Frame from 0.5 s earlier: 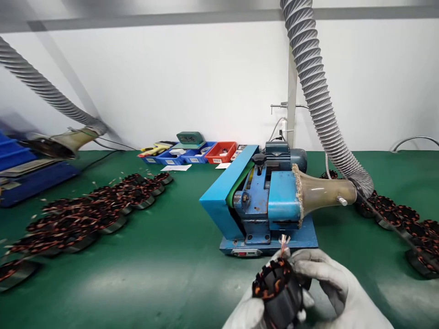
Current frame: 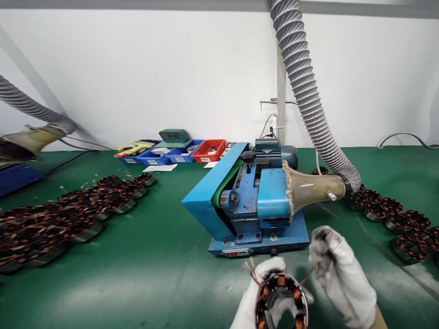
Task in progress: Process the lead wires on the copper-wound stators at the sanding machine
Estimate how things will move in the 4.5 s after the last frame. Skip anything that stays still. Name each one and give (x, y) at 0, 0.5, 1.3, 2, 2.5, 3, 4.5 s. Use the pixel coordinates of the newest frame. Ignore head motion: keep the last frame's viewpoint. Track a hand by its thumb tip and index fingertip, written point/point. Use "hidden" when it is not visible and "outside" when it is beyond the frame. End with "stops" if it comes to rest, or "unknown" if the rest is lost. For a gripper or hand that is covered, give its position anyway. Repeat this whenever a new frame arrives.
black copper-wound stator: (281, 305) (284, 303) (278, 246) (279, 242) (281, 296) (279, 290) (276, 243)
left hand: (272, 263)/(288, 270) (298, 311)/(278, 262) (283, 248)/(275, 236) (292, 251)/(276, 229) (282, 287)/(275, 267) (276, 285)/(266, 253) (283, 243)/(274, 230)
right hand: (324, 239)/(315, 242) (312, 226)/(309, 223) (278, 241)/(273, 238) (279, 233)/(274, 231) (289, 282)/(287, 270) (319, 253)/(307, 244) (276, 229)/(270, 230)

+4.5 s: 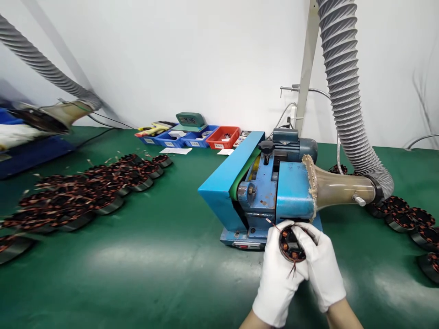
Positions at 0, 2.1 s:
black copper-wound stator: (294, 243) (293, 304)
left hand: (302, 244)/(292, 228) (307, 309)/(285, 263)
right hand: (294, 228)/(286, 228) (314, 249)/(309, 242)

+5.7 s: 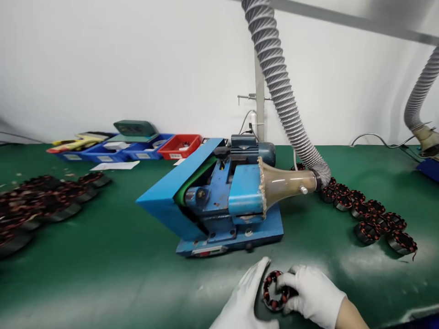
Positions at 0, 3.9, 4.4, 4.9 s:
black copper-wound stator: (276, 291) hidden hidden (251, 276)

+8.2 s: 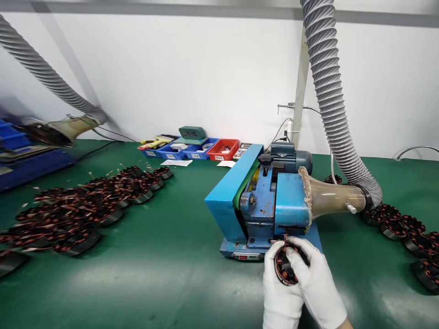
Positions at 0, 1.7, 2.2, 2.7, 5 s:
black copper-wound stator: (291, 263) (298, 320) (287, 310) (300, 308) (301, 317)
left hand: (301, 263)/(283, 246) (275, 277)/(276, 250) (289, 287)/(300, 287) (290, 267)/(311, 287) unknown
right hand: (289, 250)/(283, 243) (314, 301)/(290, 292) (338, 280)/(337, 264) (327, 289)/(327, 291) (311, 305)/(308, 288)

